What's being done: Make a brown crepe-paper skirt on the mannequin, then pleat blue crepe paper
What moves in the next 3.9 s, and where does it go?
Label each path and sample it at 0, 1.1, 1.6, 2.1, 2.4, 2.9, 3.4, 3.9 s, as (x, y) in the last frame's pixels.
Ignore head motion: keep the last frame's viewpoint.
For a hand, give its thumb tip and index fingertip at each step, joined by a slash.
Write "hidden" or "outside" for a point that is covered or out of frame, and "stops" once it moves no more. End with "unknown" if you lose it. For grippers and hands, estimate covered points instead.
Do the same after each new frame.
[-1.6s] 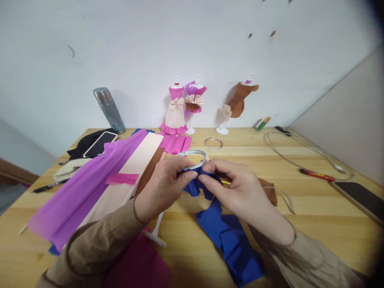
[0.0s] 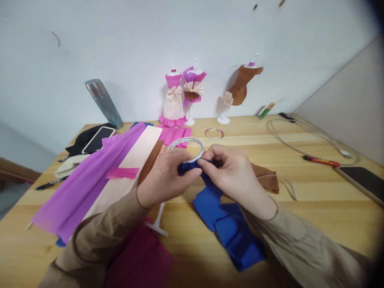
blue crepe paper strip: (214, 205) (214, 206) (214, 206) (231, 209) (229, 201) (224, 204) (227, 207) (229, 207)
left hand: (196, 167)/(195, 171) (189, 163)/(193, 170) (194, 165)/(194, 170) (194, 162)/(195, 164) (196, 160)/(191, 168) (195, 161)/(194, 164) (193, 160)/(195, 161) (196, 163)/(196, 166)
right hand: (199, 160)/(207, 169) (198, 162)/(204, 166) (198, 163)/(208, 167) (206, 162)/(207, 169) (204, 160)/(206, 164) (199, 163)/(205, 169) (200, 160)/(205, 167) (199, 159)/(209, 169)

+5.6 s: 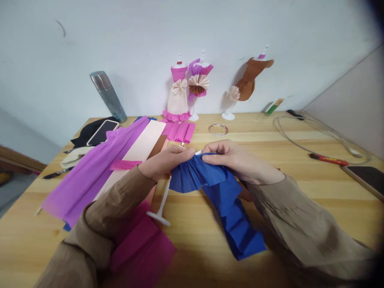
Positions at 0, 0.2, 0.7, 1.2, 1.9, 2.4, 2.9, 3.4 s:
blue crepe paper strip: (221, 190) (222, 190) (222, 187) (223, 185) (222, 185) (224, 184) (212, 179) (222, 210)
left hand: (203, 153)/(192, 167) (203, 158)/(186, 167) (198, 156)/(187, 167) (204, 157)/(189, 167) (205, 160)/(191, 168) (202, 156)/(191, 166) (197, 152)/(185, 161) (198, 153)/(189, 159)
right hand: (200, 161)/(203, 163) (201, 160)/(207, 162) (199, 159)/(200, 160) (201, 159)/(203, 157) (199, 158)/(201, 156) (200, 153)/(204, 155) (205, 169)/(193, 148) (197, 170)/(182, 168)

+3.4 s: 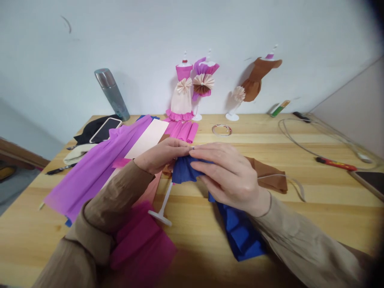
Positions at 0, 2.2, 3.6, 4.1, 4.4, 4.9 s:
blue crepe paper strip: (227, 211) (235, 131) (303, 150) (293, 185) (301, 213) (225, 191)
white tape roll: hidden (115, 79) (141, 102) (152, 107) (173, 126) (190, 143)
left hand: (203, 153)/(192, 159) (141, 105)/(134, 123) (155, 130)/(151, 149) (160, 132)/(157, 153) (179, 143)/(173, 173) (196, 159)/(195, 174)
right hand: (201, 170)/(186, 167) (257, 157)/(255, 166) unknown

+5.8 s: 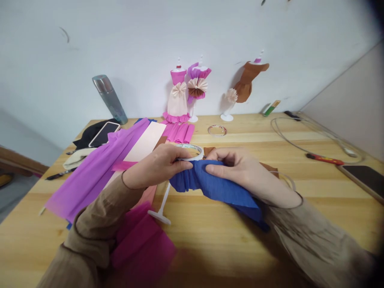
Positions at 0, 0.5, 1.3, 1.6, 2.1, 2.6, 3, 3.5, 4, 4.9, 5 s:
left hand: (196, 165)/(191, 172) (198, 167)/(195, 172) (201, 168)/(196, 174) (201, 170)/(196, 176) (207, 173)/(192, 179) (198, 161)/(193, 170) (198, 163)/(193, 170) (199, 164)/(196, 170) (200, 164)/(196, 172) (202, 150)/(182, 167) (200, 148)/(183, 167)
right hand: (200, 170)/(207, 171) (201, 167)/(200, 170) (202, 165)/(210, 169) (201, 166)/(211, 170) (198, 164)/(214, 169) (206, 162)/(213, 170) (204, 165)/(201, 167) (203, 162)/(211, 168) (203, 163)/(210, 169) (207, 158)/(216, 166) (206, 158)/(215, 166)

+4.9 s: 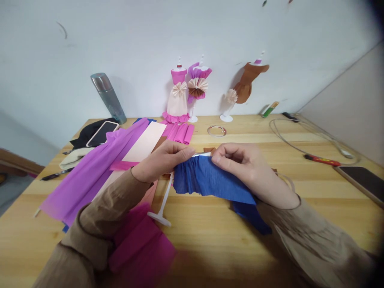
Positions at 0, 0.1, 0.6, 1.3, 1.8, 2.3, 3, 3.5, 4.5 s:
blue crepe paper strip: (216, 179) (216, 179) (216, 179) (221, 185) (224, 184) (223, 184) (222, 184) (221, 189) (221, 192)
left hand: (204, 151)/(183, 168) (202, 148)/(184, 167) (206, 152)/(184, 168) (203, 161)/(197, 171) (204, 162)/(197, 172) (204, 163)/(198, 174) (204, 165)/(201, 170) (199, 169)/(201, 172) (208, 168)/(186, 172)
right hand: (208, 159)/(217, 167) (208, 159)/(217, 167) (206, 160)/(214, 166) (208, 163)/(207, 164) (209, 159)/(213, 162) (208, 159)/(215, 163) (208, 162)/(207, 152) (205, 170)/(202, 172) (200, 170)/(199, 172)

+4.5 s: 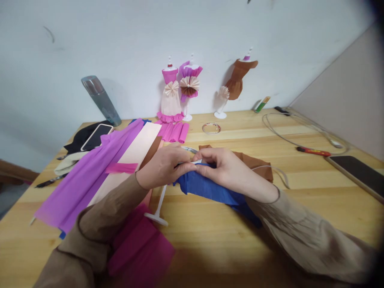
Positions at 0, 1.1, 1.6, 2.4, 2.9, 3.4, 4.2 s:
blue crepe paper strip: (214, 189) (213, 180) (213, 185) (215, 184) (217, 188) (217, 187) (213, 183)
white tape roll: (191, 155) (191, 148) (188, 148) (189, 147) (190, 148) (190, 148) (194, 159)
left hand: (200, 166)/(180, 171) (199, 160)/(176, 164) (202, 173)/(180, 165) (202, 175)/(181, 166) (202, 178)/(185, 166) (201, 178)/(185, 166) (197, 172)/(182, 173)
right hand: (194, 168)/(193, 171) (199, 157)/(204, 150) (200, 165)/(200, 169) (201, 164)/(199, 167) (197, 164)/(206, 172) (199, 163)/(207, 172) (195, 164)/(197, 166)

